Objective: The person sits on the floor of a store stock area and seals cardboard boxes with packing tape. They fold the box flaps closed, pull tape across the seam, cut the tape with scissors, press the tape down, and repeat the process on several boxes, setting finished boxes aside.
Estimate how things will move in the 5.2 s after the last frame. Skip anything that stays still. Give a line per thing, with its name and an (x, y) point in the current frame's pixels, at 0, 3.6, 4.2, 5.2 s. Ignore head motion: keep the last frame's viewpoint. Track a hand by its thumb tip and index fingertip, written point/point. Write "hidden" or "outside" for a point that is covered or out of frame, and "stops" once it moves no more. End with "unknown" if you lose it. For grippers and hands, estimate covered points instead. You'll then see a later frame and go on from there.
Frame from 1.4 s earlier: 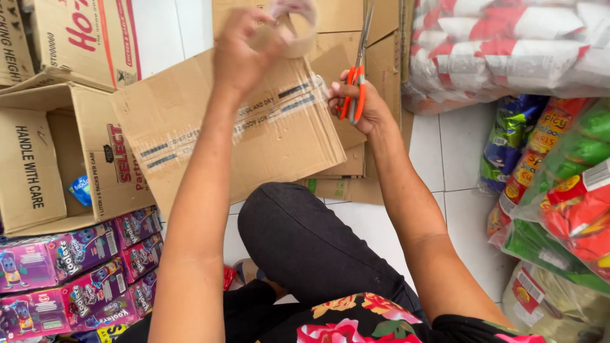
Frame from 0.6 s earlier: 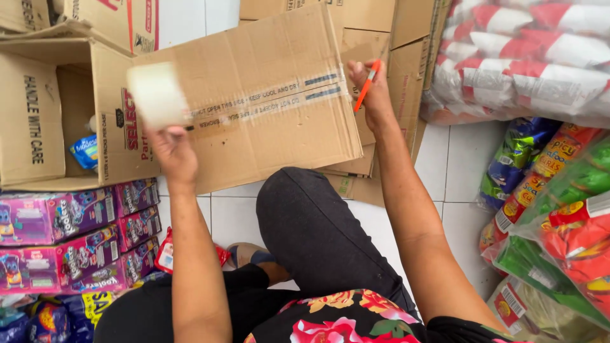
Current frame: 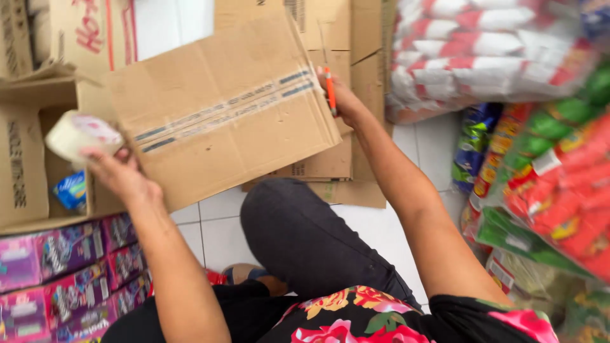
roll of clear packing tape: (84, 138) (232, 144) (245, 159) (270, 156)
orange-handled scissors: (329, 90) hidden (342, 197) (311, 198)
left hand: (81, 155)/(88, 144) (227, 154)/(236, 154) (260, 174)/(243, 165) (269, 166)/(248, 151)

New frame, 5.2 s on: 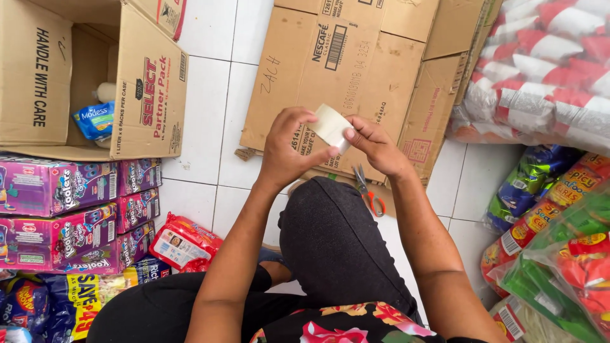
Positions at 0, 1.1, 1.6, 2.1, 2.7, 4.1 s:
roll of clear packing tape: (331, 129) (335, 112) (334, 112) (340, 115) (335, 124) (465, 162)
left hand: (329, 143)/(311, 116) (328, 137)/(316, 133) (326, 135)/(315, 131) (320, 128)/(318, 122) (327, 141)/(319, 138) (348, 165)/(340, 138)
right hand: (347, 130)/(335, 130) (339, 129)/(332, 121) (336, 129)/(331, 121) (338, 128)/(337, 117) (339, 125)/(337, 113) (476, 153)/(476, 154)

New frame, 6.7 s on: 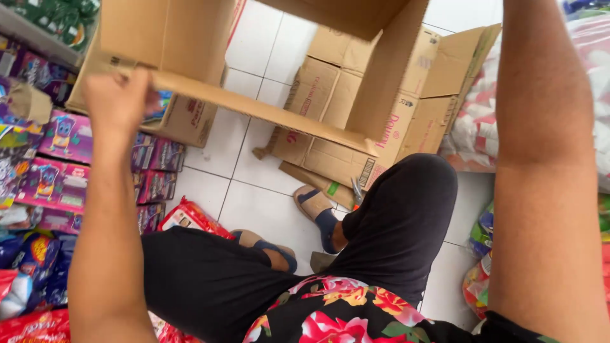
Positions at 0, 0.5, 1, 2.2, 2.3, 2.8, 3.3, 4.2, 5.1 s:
roll of clear packing tape: hidden hidden outside (483, 92) (515, 102) (509, 83) (431, 86) (322, 91) (494, 74)
Nescafe cardboard box: (267, 62) (357, 77) (356, 80) (358, 98) (358, 96) (349, 83) (355, 78) (364, 105) (370, 104)
left hand: (146, 68)/(154, 86) (257, 159)/(255, 178) (272, 145)/(290, 125) (326, 14)/(291, 19) (315, 83)/(289, 64) (293, 107)/outside (299, 86)/outside (287, 106)/(241, 89) (291, 103)/(262, 84)

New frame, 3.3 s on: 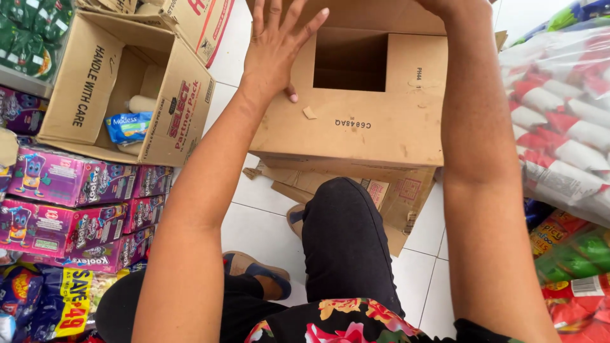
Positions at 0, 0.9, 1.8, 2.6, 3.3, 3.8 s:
roll of clear packing tape: (424, 104) (317, 105) (481, 89) (288, 115) (278, 112) (269, 105)
Nescafe cardboard box: (348, 91) (356, 118) (361, 116) (356, 116) (356, 114) (351, 113)
left hand: (293, 98)/(326, 8) (280, 117)/(235, 99) (285, 115)/(256, 94) (267, 114)/(251, 98) (244, 105)/(259, 114) (242, 107)/(247, 119)
right hand: (402, 33)/(426, 0) (306, 92)/(307, 86) (468, 82)/(481, 91) (258, 119)/(272, 114) (238, 103)/(257, 108) (262, 106)/(268, 98)

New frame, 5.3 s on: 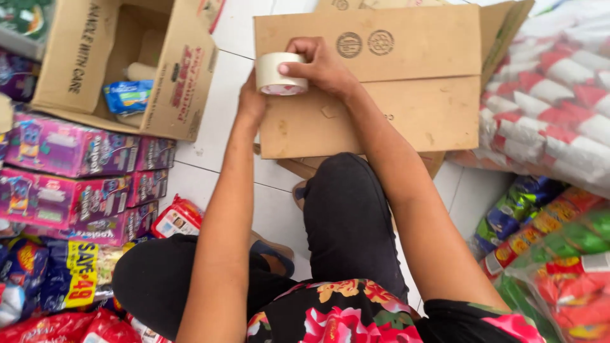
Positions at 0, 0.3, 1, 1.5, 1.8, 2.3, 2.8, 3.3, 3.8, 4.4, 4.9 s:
roll of clear packing tape: (282, 74) (371, 73) (436, 72) (474, 72) (476, 78) (420, 107) (394, 138) (376, 160) (372, 162) (384, 162) (386, 164)
orange-handled scissors: hidden hidden (407, 207) (407, 207) (407, 207) (407, 207) (407, 207) (376, 211) (373, 217) (394, 211) (404, 198)
Nescafe cardboard box: (368, 83) (354, 87) (353, 90) (355, 89) (356, 89) (301, 102) (272, 118) stops
left hand: (257, 68)/(265, 62) (258, 65)/(261, 80) (261, 66)/(260, 101) (313, 93)/(292, 62) (406, 108)/(391, 64) (406, 182)/(414, 106) (363, 177)/(369, 145) (386, 162)/(387, 147) (376, 162)/(374, 150) (374, 155)/(380, 155) (374, 155)/(381, 157)
right hand: (281, 69)/(287, 67) (356, 71)/(361, 51) (464, 67)/(498, 70) (452, 75)/(477, 73) (455, 68)/(481, 59) (418, 104)/(426, 90) (382, 129)/(385, 130) (347, 231)/(360, 217) (356, 228)/(368, 226) (380, 223)/(352, 218) (392, 208)/(359, 209)

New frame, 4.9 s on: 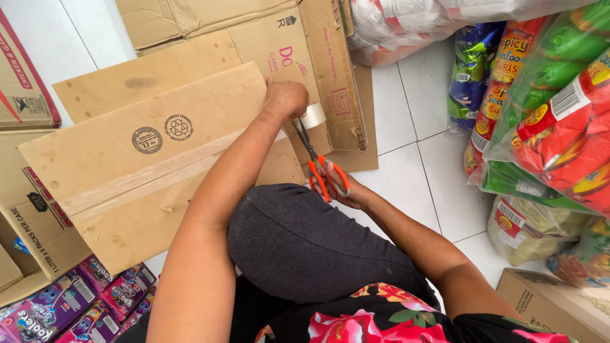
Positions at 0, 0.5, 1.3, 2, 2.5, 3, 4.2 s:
roll of clear packing tape: (311, 113) (311, 116) (256, 40) (147, 73) (163, 82) outside (64, 148)
orange-handled scissors: (316, 160) (315, 157) (310, 156) (287, 190) stops
Nescafe cardboard box: (164, 167) (164, 167) (164, 167) (139, 175) (144, 179) (171, 164) (179, 65)
left hand: (292, 116)/(302, 110) (295, 116)/(297, 108) (249, 73)/(244, 57) (164, 108)/(161, 107) (176, 112)/(170, 109) (4, 194)/outside (93, 161)/(88, 159)
right hand: (333, 160)/(310, 179) (329, 156)/(311, 173) (322, 169)/(327, 167) (262, 126)/(259, 129) (253, 136)/(261, 114) (266, 130)/(263, 136) (208, 124)/(204, 73)

